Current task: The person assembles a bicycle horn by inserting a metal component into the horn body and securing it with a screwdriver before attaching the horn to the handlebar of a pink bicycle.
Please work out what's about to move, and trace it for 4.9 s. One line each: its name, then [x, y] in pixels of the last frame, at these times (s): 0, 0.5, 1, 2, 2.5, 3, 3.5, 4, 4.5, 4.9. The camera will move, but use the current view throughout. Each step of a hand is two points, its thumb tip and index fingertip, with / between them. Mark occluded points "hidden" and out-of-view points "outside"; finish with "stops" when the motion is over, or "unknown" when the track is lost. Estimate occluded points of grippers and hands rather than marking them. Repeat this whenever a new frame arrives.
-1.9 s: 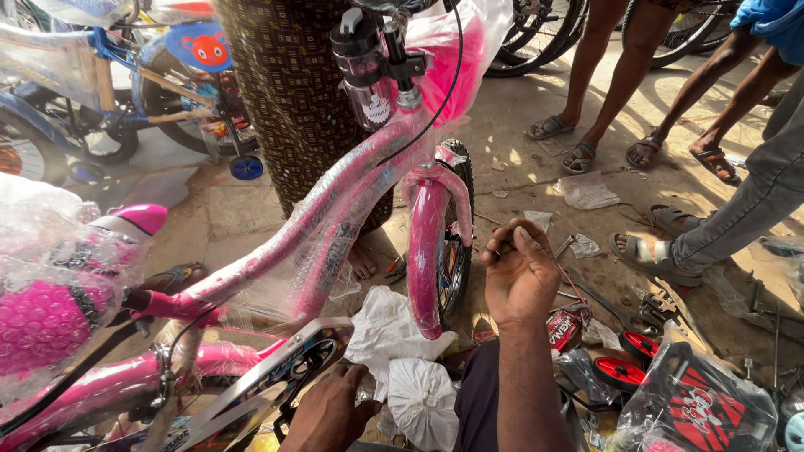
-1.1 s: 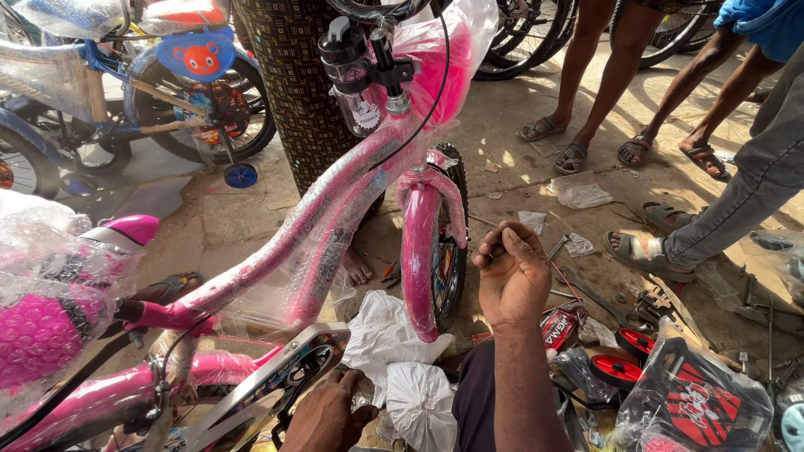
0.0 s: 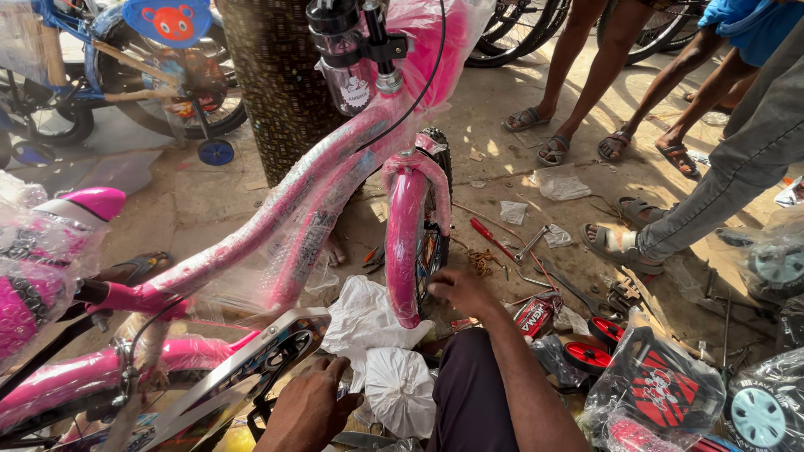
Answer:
red horn with neon yellow bulb: hidden hidden hidden hidden hidden [273, 253] [354, 315] [329, 313] [339, 324] [307, 331]
clear plastic horn wrapper: hidden hidden hidden hidden hidden [293, 216] [367, 271] [353, 273] [385, 279] [359, 277]
left hand: [361, 402]/[347, 366] [361, 407]/[347, 370] [359, 409]/[346, 372] [384, 168]/[342, 99] [340, 123]/[328, 74] [293, 316]/[280, 280] [334, 359]/[338, 350] [336, 357]/[305, 330] [319, 369]/[302, 331] [268, 361]/[266, 337]
right hand: [433, 285]/[431, 282] [414, 303]/[413, 295] [413, 301]/[413, 294] [358, 323]/[358, 311] [348, 336]/[347, 323] [355, 315]/[354, 302] [386, 305]/[373, 284] [376, 278]/[373, 245] [419, 237]/[418, 237] [441, 253]/[398, 237]

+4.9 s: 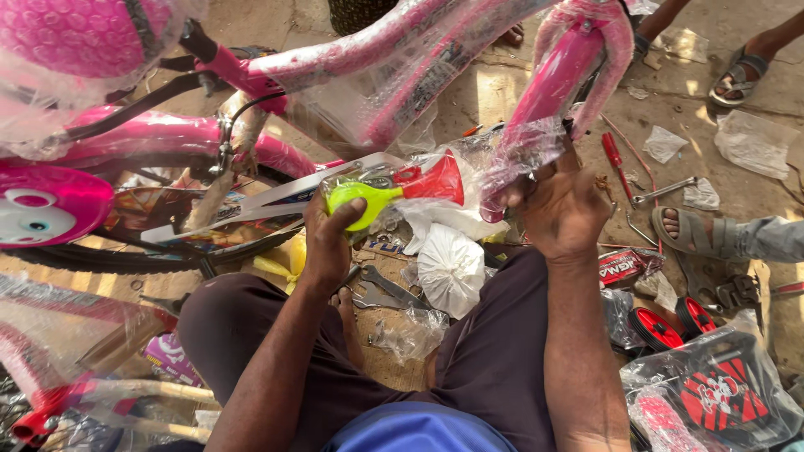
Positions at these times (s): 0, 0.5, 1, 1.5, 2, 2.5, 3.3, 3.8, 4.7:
red horn with neon yellow bulb: [402, 193] [382, 194] [390, 202] [391, 203] [400, 195] [501, 156] [361, 211] [356, 220] [347, 238]
clear plastic horn wrapper: [484, 163] [468, 172] [463, 206] [459, 205] [424, 191] [110, 256] hidden hidden hidden
red-handled screwdriver: [616, 162] [616, 162] [616, 162] [616, 162] [616, 162] [616, 162] [616, 162] [616, 162] [606, 282]
left hand: [358, 203]/[360, 180] [328, 184]/[342, 193] [334, 182]/[348, 194] [310, 173]/[326, 193] [315, 179]/[311, 206] [48, 284]/[19, 280] [382, 215]/[381, 185] [400, 227]/[398, 218] [340, 213]/[379, 204]
right hand: [594, 177]/[548, 138] [505, 210]/[498, 210] [479, 202]/[466, 192] [465, 212]/[457, 194] [465, 201]/[463, 190] [561, 169]/[556, 166] [599, 244]/[595, 244] [619, 205]/[644, 193] [635, 265]/[612, 249]

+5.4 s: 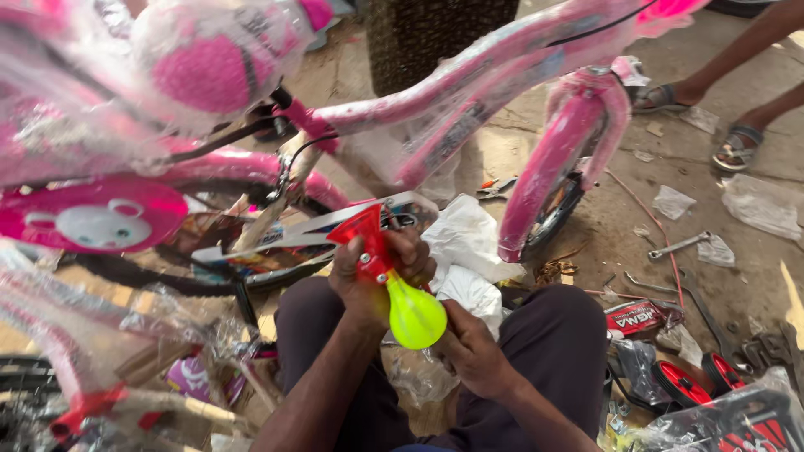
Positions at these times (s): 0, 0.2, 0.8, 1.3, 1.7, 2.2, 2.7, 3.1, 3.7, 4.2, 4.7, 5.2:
red horn with neon yellow bulb: [389, 276] [386, 275] [405, 308] [394, 303] [394, 303] [394, 303] [394, 303] [394, 303] [393, 292] [308, 244] [291, 258] [277, 266]
red-handled screwdriver: [581, 305] [558, 300] [487, 285] [400, 370] [485, 266] [464, 288] [462, 295] [430, 301] [455, 297] [487, 291] [512, 316] [521, 320]
left hand: [346, 243]/[401, 259] [341, 240]/[394, 256] [424, 253]/[411, 241] [340, 185]/[348, 195] [436, 278]/[438, 269] [436, 305]/[445, 294] [437, 303]/[438, 287] [418, 291]/[416, 289] [406, 311]/[395, 307] [389, 257]/[391, 247] [385, 275]/[391, 265] [384, 282]/[391, 268]
right hand: [431, 329]/[424, 324] [433, 331]/[425, 322] [480, 301]/[479, 296] [423, 381]/[408, 381] [495, 287]/[492, 257] [485, 312]/[470, 286] [479, 322]/[471, 296] [451, 320]/[448, 312] [434, 334]/[435, 323] [522, 321]/[530, 299] [564, 344]/[563, 315] [575, 347]/[570, 322]

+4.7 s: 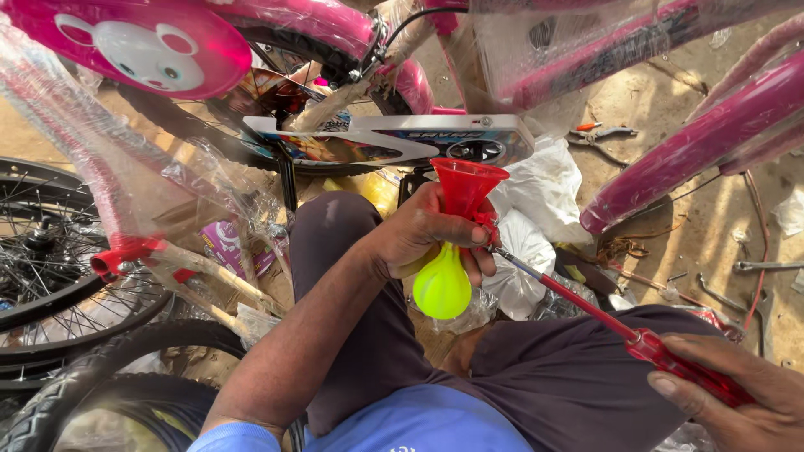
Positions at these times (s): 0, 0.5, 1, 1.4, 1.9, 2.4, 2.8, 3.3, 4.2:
red horn with neon yellow bulb: [452, 239] [425, 248] [446, 261] [443, 267] [486, 274] [519, 275] [548, 268] [556, 267] [574, 270]
red-handled screwdriver: [634, 339] [633, 337] [636, 353] [651, 341] [623, 338] [630, 322] [555, 257] [554, 269] [566, 278]
left hand: [482, 232]/[490, 218] [478, 240]/[490, 224] [491, 254]/[500, 242] [490, 255]/[496, 249] [498, 257]/[502, 248] [512, 253]/[514, 248] [516, 241]/[516, 239] [508, 239]/[514, 234] [522, 239]/[521, 231]
right hand: [660, 374]/[673, 341] [664, 376]/[666, 344] [658, 386]/[670, 344] [700, 364]/[686, 328] [658, 375]/[654, 321] [595, 342]/[597, 326] [528, 251]/[516, 251] [522, 261]/[518, 251] [525, 259]/[537, 255]

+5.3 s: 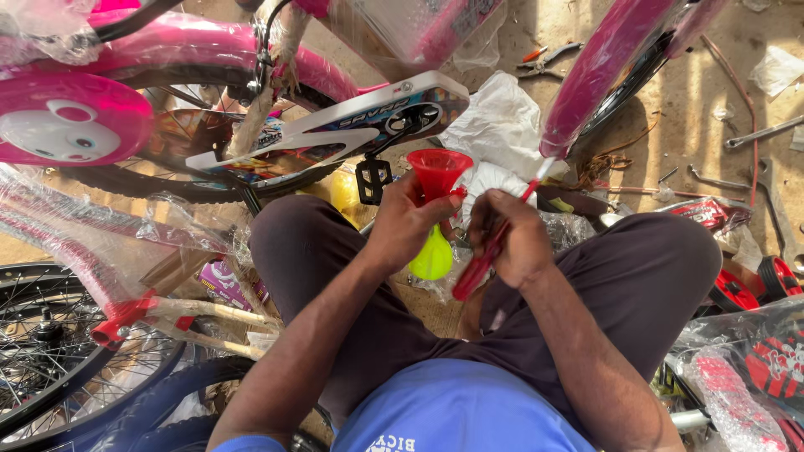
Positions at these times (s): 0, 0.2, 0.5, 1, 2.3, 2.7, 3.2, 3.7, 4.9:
red horn with neon yellow bulb: [435, 213] [446, 216] [443, 220] [439, 215] [444, 216] [448, 216] [449, 204] [441, 217] [431, 202]
red-handled screwdriver: [492, 245] [483, 242] [483, 240] [494, 242] [495, 246] [502, 243] [502, 237] [516, 227] [510, 228]
left hand: [459, 203]/[457, 191] [471, 208]/[468, 196] [463, 193]/[465, 195] [462, 196]/[460, 190] [466, 197]/[467, 190] [468, 204]/[471, 189] [466, 208]/[464, 182] [458, 204]/[465, 196] [445, 191]/[444, 170]
right hand: [500, 194]/[483, 208] [486, 193]/[474, 218] [478, 206]/[476, 198] [477, 210]/[475, 219] [481, 209]/[472, 204] [485, 219]/[474, 213] [484, 210]/[474, 211] [503, 188]/[504, 181] [498, 185]/[483, 196]

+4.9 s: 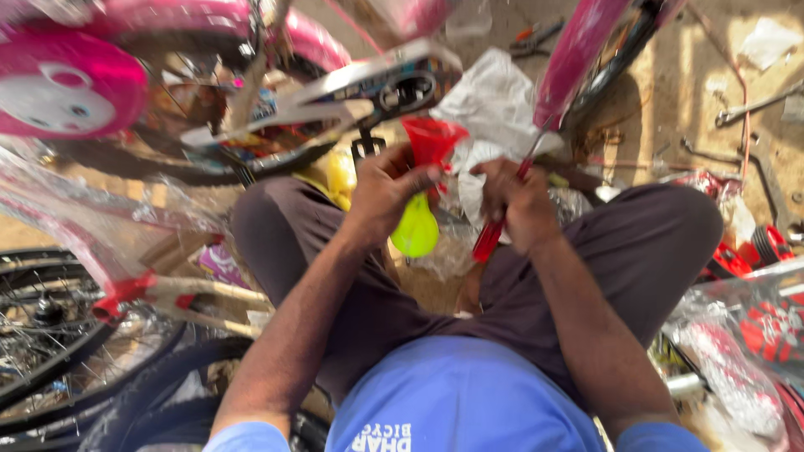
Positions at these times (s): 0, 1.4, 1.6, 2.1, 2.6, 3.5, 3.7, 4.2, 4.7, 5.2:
red horn with neon yellow bulb: [422, 186] [345, 170] [370, 177] [410, 175] [412, 175] [407, 182] [407, 181] [410, 183] [408, 182] [403, 186]
red-handled screwdriver: [502, 211] [456, 255] stops
left hand: [437, 174]/[435, 153] [343, 158]/[351, 139] [379, 162]/[382, 146] [434, 172]/[427, 154] [437, 174]/[430, 144] [387, 134]/[419, 149] [385, 130]/[420, 144] [391, 132]/[422, 146] [404, 142]/[422, 140] [402, 143]/[420, 143]
right hand: [490, 168]/[476, 180] [400, 188]/[400, 185] [436, 157]/[429, 167] [464, 159]/[450, 160] [457, 154]/[445, 149] [450, 147]/[435, 146] [451, 149]/[434, 151] [452, 148]/[434, 154] [448, 151]/[437, 153] [441, 161]/[434, 155]

